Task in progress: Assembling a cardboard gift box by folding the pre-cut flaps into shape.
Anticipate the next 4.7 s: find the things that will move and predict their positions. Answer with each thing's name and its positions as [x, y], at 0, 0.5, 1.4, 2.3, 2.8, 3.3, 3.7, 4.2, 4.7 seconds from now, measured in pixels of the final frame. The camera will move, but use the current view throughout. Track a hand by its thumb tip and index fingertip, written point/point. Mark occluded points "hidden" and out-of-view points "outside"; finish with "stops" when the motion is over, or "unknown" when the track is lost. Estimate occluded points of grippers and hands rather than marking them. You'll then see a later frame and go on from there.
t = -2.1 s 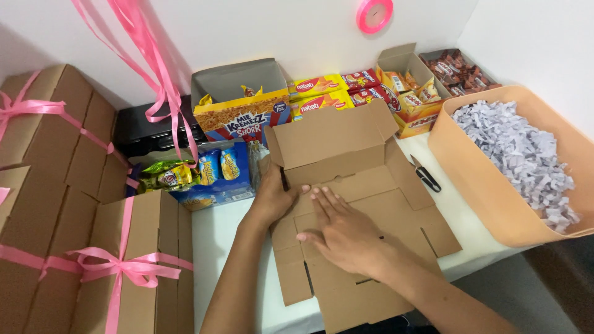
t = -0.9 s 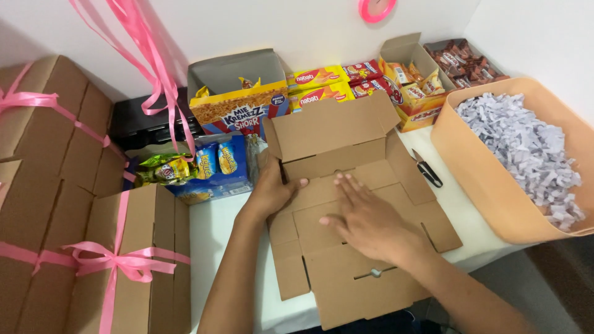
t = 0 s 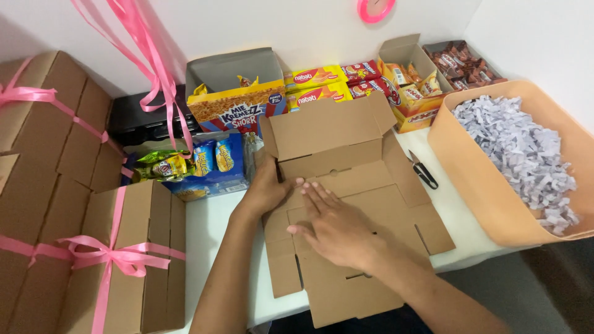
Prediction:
left hand: [300, 179]/[282, 143] [304, 181]/[284, 149] [303, 179]/[285, 147] [300, 179]/[288, 145] [303, 176]/[281, 143] [308, 157]/[268, 135] [299, 164]/[273, 166] [302, 173]/[296, 177] [300, 183]/[302, 171]
right hand: [289, 222]/[305, 195] [363, 197]/[376, 169] [328, 213]/[339, 178] [375, 193]/[381, 166] [321, 209]/[316, 190] [385, 152]/[398, 145] [390, 154]/[399, 148] [379, 181]/[380, 147] [383, 192]/[379, 152]

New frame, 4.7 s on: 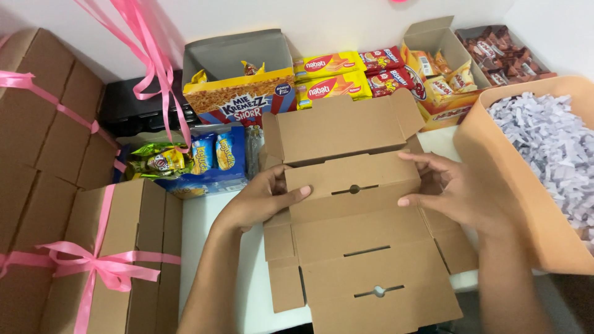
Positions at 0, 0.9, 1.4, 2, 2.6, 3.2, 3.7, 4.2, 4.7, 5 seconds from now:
left hand: [309, 189]/[311, 174] [302, 240]/[324, 209] [350, 218]/[351, 191] [388, 208]/[386, 188] [401, 204]/[395, 182] [401, 203]/[398, 167] [402, 201]/[400, 170] [385, 194]/[386, 155] [373, 194]/[377, 156] [370, 183]/[376, 161]
right hand: [403, 202]/[399, 156] [447, 238]/[432, 202] [446, 219]/[429, 198] [414, 191]/[418, 175] [404, 204]/[405, 132] [416, 193]/[419, 168] [408, 180]/[411, 172] [400, 177]/[426, 134] [387, 188]/[392, 169] [372, 194]/[382, 171]

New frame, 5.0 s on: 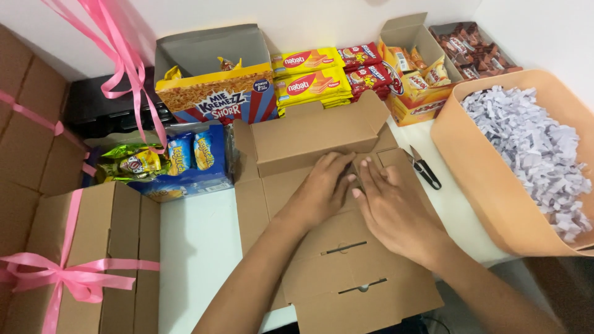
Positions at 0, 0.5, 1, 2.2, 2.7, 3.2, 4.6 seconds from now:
unfolded brown cardboard gift box: [336, 212] [335, 211] [336, 210] [339, 211] [337, 216] [335, 210] [333, 194]
left hand: [351, 176]/[356, 154] [369, 200]/[358, 169] [363, 198]/[358, 171] [369, 204]/[363, 171] [371, 207]/[363, 171] [370, 207]/[362, 170] [372, 210]/[367, 173]
right hand: [352, 188]/[362, 164] [377, 236]/[371, 199] [360, 191]/[355, 169] [381, 192]/[374, 168] [389, 218]/[381, 190] [383, 207]/[376, 182] [369, 187]/[367, 167]

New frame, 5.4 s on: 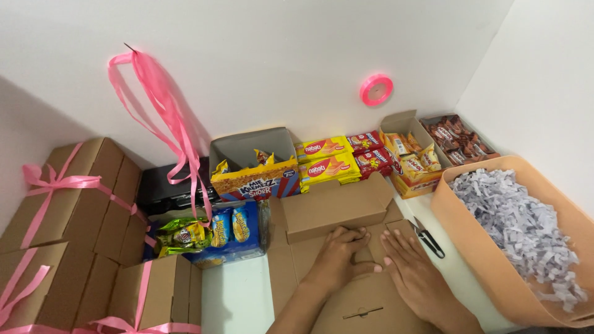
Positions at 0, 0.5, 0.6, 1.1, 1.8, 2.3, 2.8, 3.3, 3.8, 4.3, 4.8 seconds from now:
right hand: [388, 261]/[382, 236] [371, 261]/[366, 240] [373, 263]/[368, 240] [373, 260]/[367, 238] [382, 249]/[374, 229] [392, 262]/[384, 242] [399, 283]/[392, 258] [386, 258]/[379, 235] [384, 256]/[378, 236] [403, 285]/[391, 266] [386, 260]/[379, 240]

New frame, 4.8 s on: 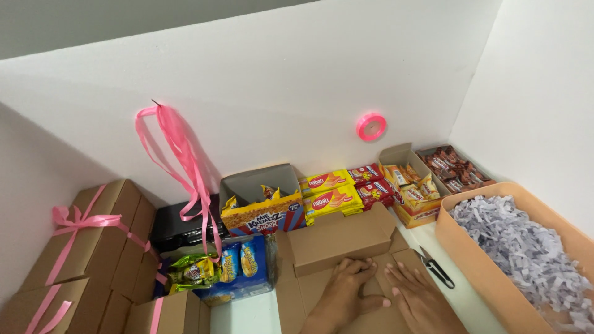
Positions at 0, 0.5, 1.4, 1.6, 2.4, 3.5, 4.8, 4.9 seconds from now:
right hand: [395, 291]/[387, 270] [395, 276]/[386, 258] [410, 313]/[398, 289] [411, 312]/[398, 288] [397, 293]/[389, 272] [409, 312]/[397, 285] [380, 288]/[374, 269] [379, 285]/[374, 264]

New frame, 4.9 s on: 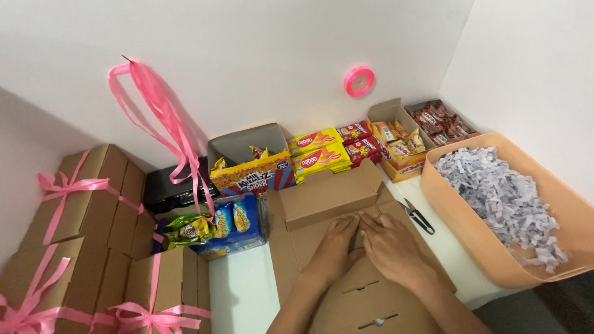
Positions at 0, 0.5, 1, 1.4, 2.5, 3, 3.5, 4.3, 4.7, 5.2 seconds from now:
unfolded brown cardboard gift box: [349, 256] [351, 256] [355, 250] [360, 252] [364, 260] [361, 258] [364, 261] [362, 259] [361, 257] [357, 258]
left hand: [367, 250]/[363, 218] [308, 285]/[294, 260] [294, 275]/[281, 258] [298, 247]/[281, 227] [288, 240]/[288, 212] [283, 235]/[289, 207] [287, 218]/[289, 206] [291, 220]/[295, 213] [294, 220]/[298, 215] [288, 214]/[293, 209]
right hand: [364, 234]/[359, 216] [361, 232]/[355, 213] [387, 213]/[382, 190] [376, 227]/[380, 208] [323, 288]/[326, 265] [308, 260]/[313, 233] [310, 261]/[321, 234] [301, 286]/[322, 261] [310, 273]/[311, 273] [310, 269]/[301, 232]

